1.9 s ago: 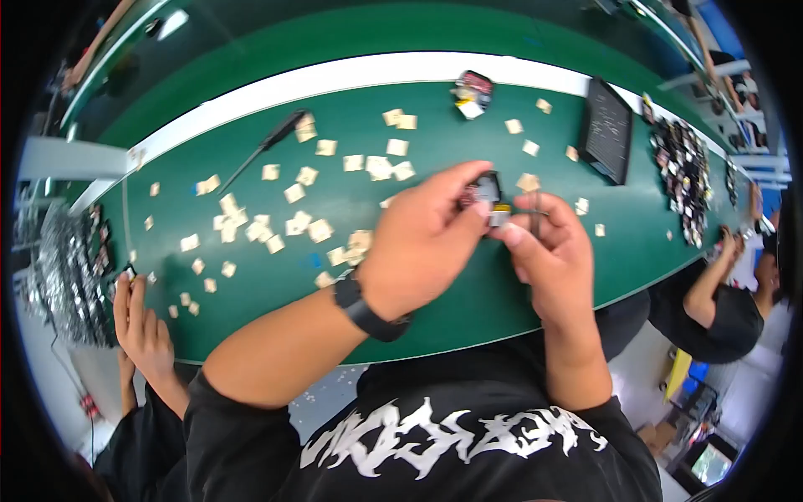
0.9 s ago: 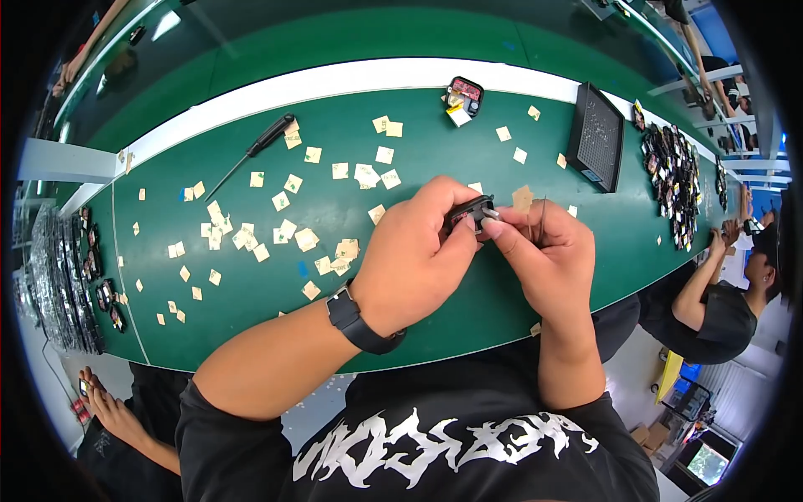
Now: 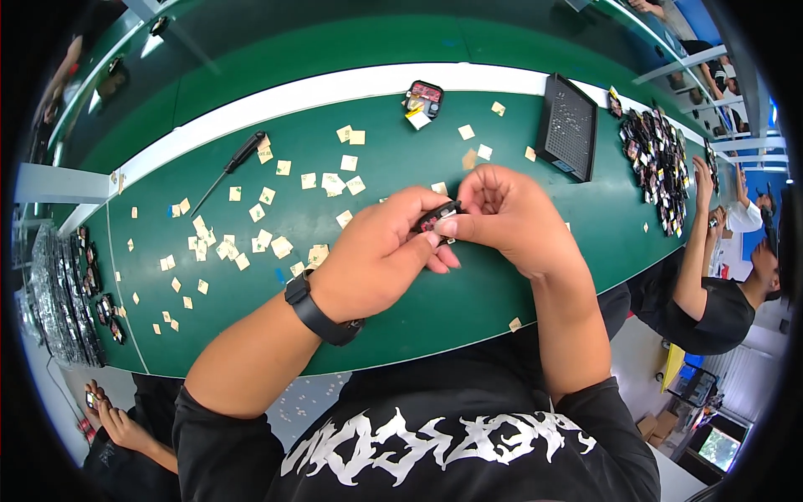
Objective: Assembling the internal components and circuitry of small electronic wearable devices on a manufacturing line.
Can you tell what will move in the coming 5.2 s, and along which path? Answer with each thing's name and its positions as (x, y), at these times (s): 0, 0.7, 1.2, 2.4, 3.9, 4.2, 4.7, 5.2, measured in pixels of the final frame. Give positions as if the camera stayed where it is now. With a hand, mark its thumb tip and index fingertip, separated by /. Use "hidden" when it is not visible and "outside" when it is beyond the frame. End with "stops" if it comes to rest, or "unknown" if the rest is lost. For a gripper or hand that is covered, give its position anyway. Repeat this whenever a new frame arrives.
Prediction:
black smartwatch casing with circuit board and battery: (439, 218) (386, 212) (126, 290) (127, 300) stops
black smartwatch casing with circuit board and battery: (423, 102) (423, 102) (442, 101) (427, 233) (414, 226) (414, 230) stops
metal tweezers: hidden (459, 87) hidden hidden (474, 222) (483, 230) (467, 230) (506, 216)
left hand: (444, 237)/(456, 213) (386, 221)/(389, 199) (127, 288)/(125, 285) (414, 238)/(423, 200) (403, 232)/(412, 206) (409, 240)/(408, 217) (407, 247)/(415, 220) (420, 248)/(423, 220)
right hand: (444, 223)/(463, 210) (438, 120)/(467, 77) (439, 111)/(451, 84) (468, 246)/(478, 294) (443, 239)/(446, 239) (446, 245)/(451, 240) (436, 244)/(439, 232) (430, 228)/(458, 226)

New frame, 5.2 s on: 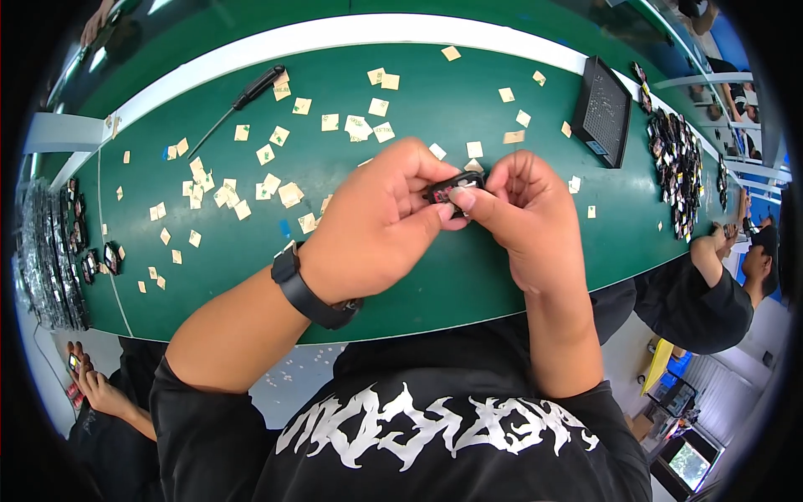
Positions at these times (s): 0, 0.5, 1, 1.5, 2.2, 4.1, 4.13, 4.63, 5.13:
black smartwatch casing with circuit board and battery: (454, 191) (446, 189) (165, 232) (145, 242) (125, 252) (125, 252) (125, 252) (125, 252) hidden
metal tweezers: (539, 189) (569, 184) (567, 203) stops
handful of black smartwatch casings: hidden hidden hidden hidden (692, 166) (696, 149) (691, 138) (71, 216) (65, 191)
left hand: (449, 210)/(455, 180) (453, 197)/(450, 163) (167, 224)/(159, 206) (122, 228)/(115, 233) (228, 261)/(218, 251) (131, 227)/(109, 212) (127, 231)/(105, 217) (129, 180)/(174, 119) (71, 201)/(77, 163)
right hand: (462, 190)/(490, 191) (565, 198)/(571, 170) (647, 210)/(664, 194) (668, 197)/(695, 159) (668, 176)/(673, 139) (707, 143)/(701, 128) (701, 137)/(693, 120) (187, 99)/(194, 43) (112, 170)/(108, 131)

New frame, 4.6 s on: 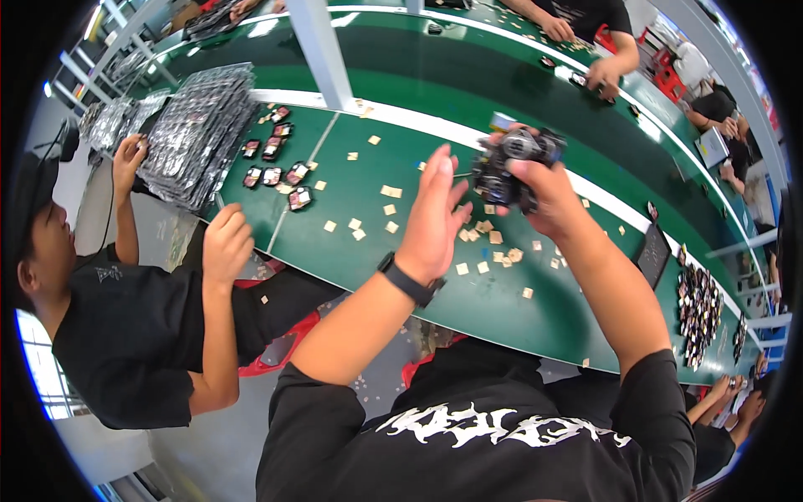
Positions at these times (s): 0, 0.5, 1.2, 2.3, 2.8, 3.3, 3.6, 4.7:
handful of black smartwatch casings: (512, 166) (354, 114) (329, 138) (369, 140) stops
handful of black smartwatch casings: hidden hidden hidden hidden (693, 320) (696, 320) (695, 320) (721, 309)
left hand: (434, 162)/(442, 150) (312, 122)/(321, 103) (321, 135)/(320, 127) (282, 128)/(276, 134) (414, 180)/(398, 175) (474, 240)/(460, 222) (458, 241)/(456, 226) (503, 286)/(508, 275)
right hand: (515, 163)/(503, 130) (354, 136)/(358, 108) (331, 169)/(335, 133) (677, 353)/(692, 310) (684, 336)/(690, 309) (687, 334)/(691, 314) (687, 334)/(691, 315) (714, 316)/(718, 307)

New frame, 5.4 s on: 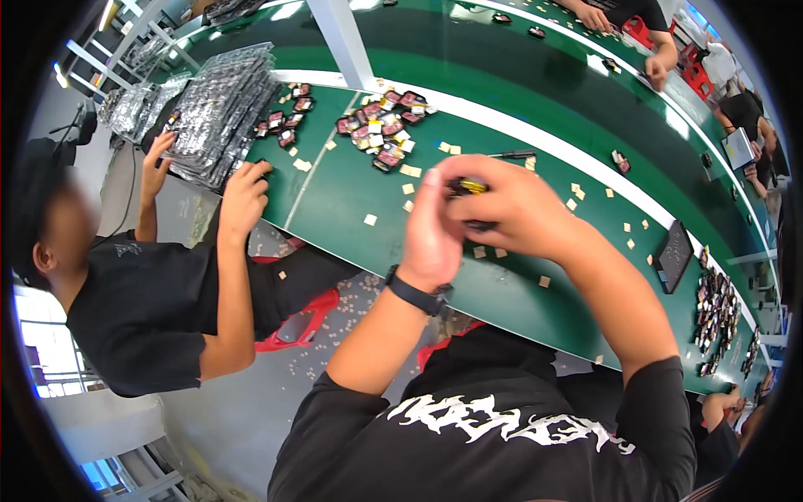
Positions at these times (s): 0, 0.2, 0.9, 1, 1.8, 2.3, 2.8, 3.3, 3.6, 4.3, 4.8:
handful of black smartwatch casings: (467, 201) (360, 169) (324, 150) (333, 145) hidden hidden hidden hidden hidden hidden hidden
left hand: (429, 175)/(463, 161) (329, 163)/(355, 148) (302, 147)/(323, 140) (307, 144)/(324, 138) (312, 129)/(308, 135) (323, 141)/(313, 143) (372, 186)/(352, 170) (428, 208)/(418, 184) (446, 220)/(438, 198) (512, 267)/(518, 254) (526, 280)/(531, 269)
right hand: (470, 228)/(461, 214) (363, 195)/(352, 182) (326, 181)/(313, 163) (332, 181)/(316, 159) (693, 373)/(723, 357) (687, 354)/(713, 308) (694, 336)/(697, 274) (701, 312)/(698, 272) (702, 302)/(700, 271) (702, 302)/(702, 289) (721, 305)/(722, 290)

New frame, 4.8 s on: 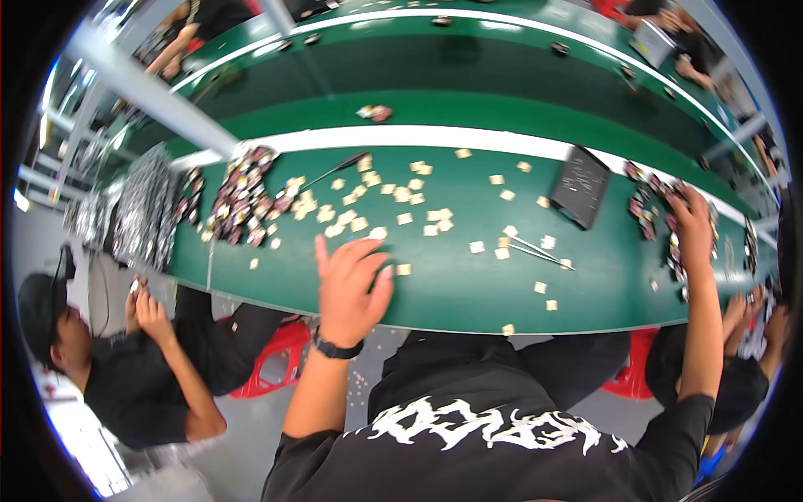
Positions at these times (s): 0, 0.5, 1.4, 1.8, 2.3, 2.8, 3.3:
black-handled screwdriver: (336, 168) (336, 168) (336, 168) (341, 168) (347, 169) (412, 175) hidden
handful of black smartwatch casings: (678, 207) (525, 192) (239, 203) (247, 199) (253, 201) hidden hidden
left hand: (386, 272)/(385, 261) (399, 272)/(351, 205) (261, 213)/(217, 172) (265, 216)/(233, 177) (267, 229)/(246, 186) (316, 137)/(310, 113) (336, 119)/(327, 107)
right hand: (681, 216)/(675, 199) (528, 211)/(509, 200) (251, 207)/(235, 208) (267, 206)/(246, 200) (359, 179)/(355, 175) (428, 186)/(417, 172) (454, 199)/(445, 188)

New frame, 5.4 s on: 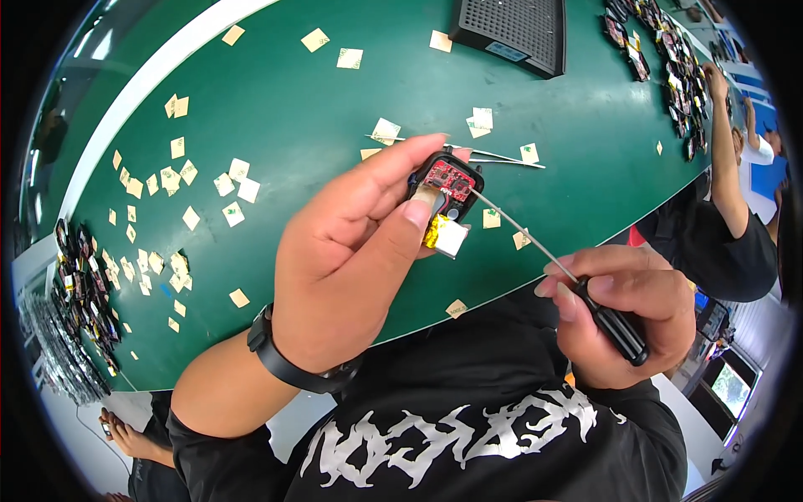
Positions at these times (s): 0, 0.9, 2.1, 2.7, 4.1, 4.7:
black smartwatch casing with circuit board and battery: (447, 191) (448, 191) (480, 383) (143, 292) (227, 226) (214, 216)
metal tweezers: (483, 156) (483, 156) (483, 156) (483, 156) (410, 213) (336, 228)
black-handled screwdriver: (577, 284) (568, 267) hidden (522, 266) (438, 48) (438, 48)
left hand: (419, 203)/(431, 140) (431, 216)/(438, 142) (545, 433)/(588, 451) (165, 235)/(183, 166) (250, 220)/(240, 169) (233, 218)/(233, 166)
right hand: (544, 300)/(589, 290) (542, 289)/(583, 276) (570, 263)/(532, 299) (524, 266)/(538, 215) (397, 240)/(405, 198) (326, 241)/(376, 273)

